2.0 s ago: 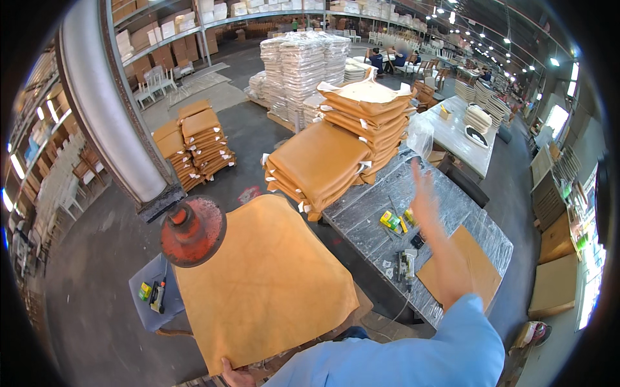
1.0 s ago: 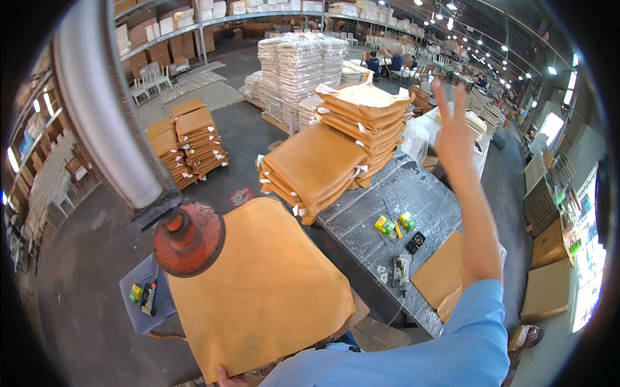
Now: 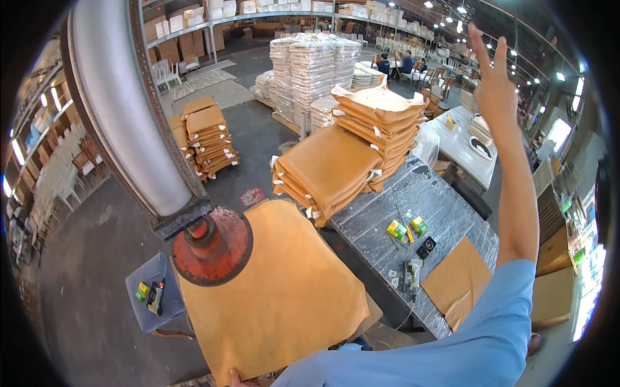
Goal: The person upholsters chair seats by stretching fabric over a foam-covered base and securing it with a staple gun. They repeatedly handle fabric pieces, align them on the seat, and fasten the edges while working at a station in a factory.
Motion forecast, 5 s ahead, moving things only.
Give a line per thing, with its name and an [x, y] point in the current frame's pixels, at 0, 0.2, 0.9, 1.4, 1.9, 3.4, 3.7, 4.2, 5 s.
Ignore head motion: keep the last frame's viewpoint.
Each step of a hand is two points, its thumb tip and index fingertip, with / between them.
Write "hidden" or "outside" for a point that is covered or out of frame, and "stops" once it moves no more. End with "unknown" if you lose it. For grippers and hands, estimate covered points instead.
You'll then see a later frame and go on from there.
tan leather seat cover, suede side up: [271, 292] [272, 294] [264, 290] [263, 295] [258, 299] [275, 301] [285, 291] [281, 289] [273, 289]
left hand: [227, 365]/[232, 358] [226, 366]/[232, 359] [220, 364]/[227, 355] [215, 377]/[221, 368] [223, 372]/[226, 368] [289, 359]/[284, 341] [297, 352]/[288, 335] [299, 355]/[290, 338] [297, 355]/[295, 342]
right hand: [495, 81]/[470, 25] [477, 94]/[456, 42] [328, 297]/[338, 262] [347, 282]/[360, 263] [354, 272]/[357, 274] [352, 277]/[361, 266] [431, 325]/[453, 317] [394, 312]/[403, 304] [347, 291]/[352, 270]

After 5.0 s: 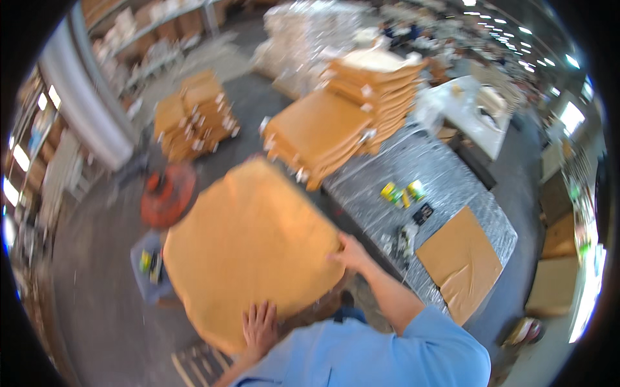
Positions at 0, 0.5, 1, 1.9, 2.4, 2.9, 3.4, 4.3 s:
tan leather seat cover, suede side up: [252, 252] [243, 262] [241, 257] [246, 241] [239, 245] [258, 252] [246, 262] [247, 264]
left hand: [276, 319]/[274, 305] [273, 332]/[266, 315] [269, 327]/[263, 313] [174, 227]/[167, 221] [179, 250]/[173, 248] [195, 330]/[196, 332] [210, 345]/[215, 345] [247, 343]/[253, 339]
right hand: [327, 255]/[333, 232] [322, 267]/[322, 236] [315, 295]/[296, 277] [242, 188]/[243, 172] [238, 185]/[242, 183] [332, 234]/[344, 223] [331, 277]/[328, 279] [330, 279]/[326, 281]

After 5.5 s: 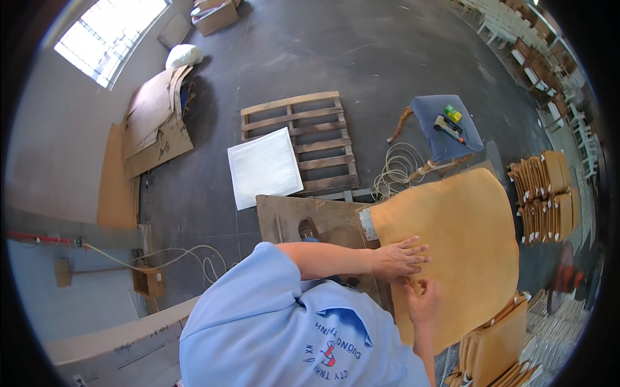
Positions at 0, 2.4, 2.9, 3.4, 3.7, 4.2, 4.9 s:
tan leather seat cover, suede side up: [453, 253] hidden hidden hidden [448, 258] [445, 238] [466, 257]
plywood seat base with white foam: [264, 167] [265, 163] [254, 154] [248, 131] [245, 118] [248, 115] [288, 57]
left hand: [405, 283]/[422, 271] [287, 188]/[288, 188] [266, 167]/[265, 167] [226, 125]/[234, 121] [212, 110]/[223, 105] [212, 99]/[225, 95] outside

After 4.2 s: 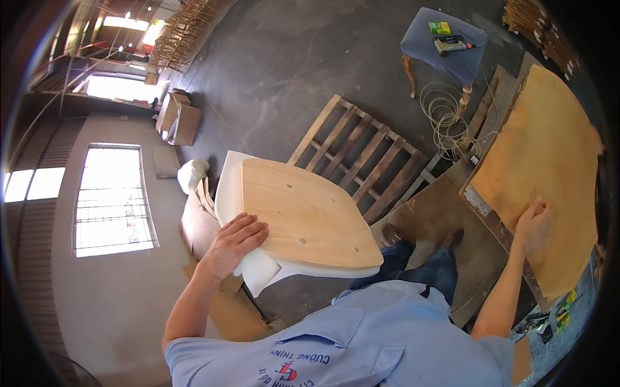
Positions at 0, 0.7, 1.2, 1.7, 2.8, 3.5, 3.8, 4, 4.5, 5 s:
tan leather seat cover, suede side up: [544, 179] [554, 180] [564, 185] [583, 274] stops
plywood seat base with white foam: [298, 218] [309, 154] outside outside hidden [434, 57] [506, 36] [571, 92] hidden hidden
left hand: [257, 245]/[265, 233] [128, 138]/[131, 122] unknown
right hand: [538, 197]/[542, 204] [523, 206]/[533, 204] [508, 216]/[525, 208] [514, 57]/[516, 50] outside [521, 10]/[493, 8] unknown

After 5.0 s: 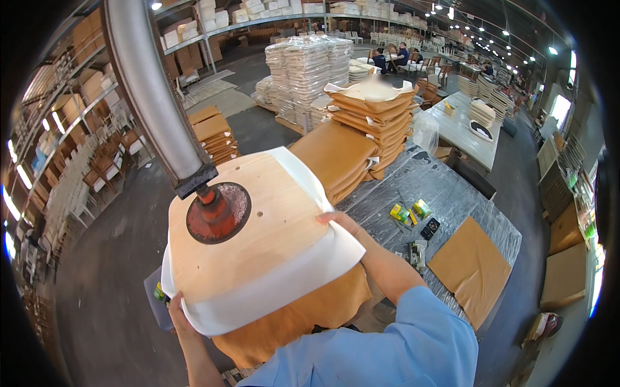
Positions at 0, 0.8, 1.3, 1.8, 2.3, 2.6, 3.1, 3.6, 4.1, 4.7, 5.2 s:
plywood seat base with white foam: [257, 237] [281, 276] [278, 266] stops
tan leather piece: [471, 269] [471, 269] [471, 269] [474, 247] [507, 237] [526, 199] [491, 176] [493, 181] [487, 185] [549, 183] [500, 201]
tan leather piece: hidden hidden hidden hidden hidden hidden hidden [482, 184] [420, 125] [403, 96] [484, 186]
left hand: [180, 292]/[189, 281] [223, 338]/[221, 326] [219, 346]/[212, 339] [303, 336]/[294, 333] [336, 316]/[332, 309] [393, 278]/[396, 267] [516, 150]/[522, 133] [509, 129]/[511, 134] [407, 28]/[399, 34] [436, 27]/[427, 30] [509, 154]/[506, 149]
right hand: [317, 218]/[301, 221] [336, 276]/[333, 272] [416, 283]/[421, 281] [434, 258]/[444, 256] [512, 218]/[513, 217] [547, 144]/[545, 146] [534, 121]/[528, 121] [522, 114]/[514, 113] [560, 136]/[558, 141] [555, 117]/[558, 124] [513, 149]/[511, 140]

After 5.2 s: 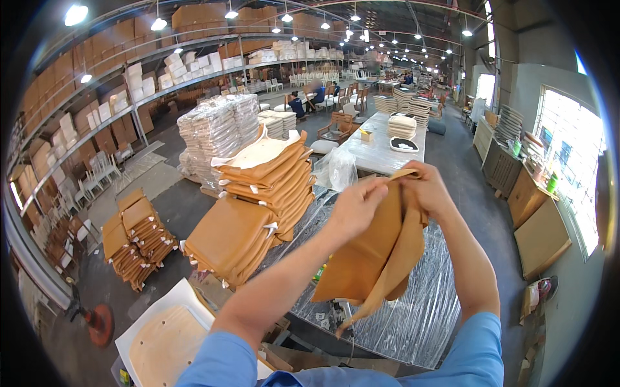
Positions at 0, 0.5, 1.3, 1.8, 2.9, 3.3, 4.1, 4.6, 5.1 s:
plywood seat base with white foam: [174, 346] [174, 346] [174, 346] [174, 346] [189, 367] [188, 368] [187, 366] [180, 369] [185, 366]
tan leather piece: [395, 250] [429, 221] [409, 298] [372, 318] stops
tan leather piece: [358, 247] [421, 232] [406, 301] [365, 324] stops
left hand: [384, 196]/[383, 188] [336, 335]/[342, 325] [304, 359]/[308, 350] outside outside/[150, 386] outside outside outside [159, 377]/[149, 370]
right hand: [399, 179]/[394, 170] [464, 155]/[461, 151] [367, 351]/[370, 344] [301, 332]/[301, 328] [238, 330]/[246, 327] [241, 328]/[248, 325] [241, 321]/[244, 319] [234, 322]/[235, 308] [217, 333]/[218, 317]

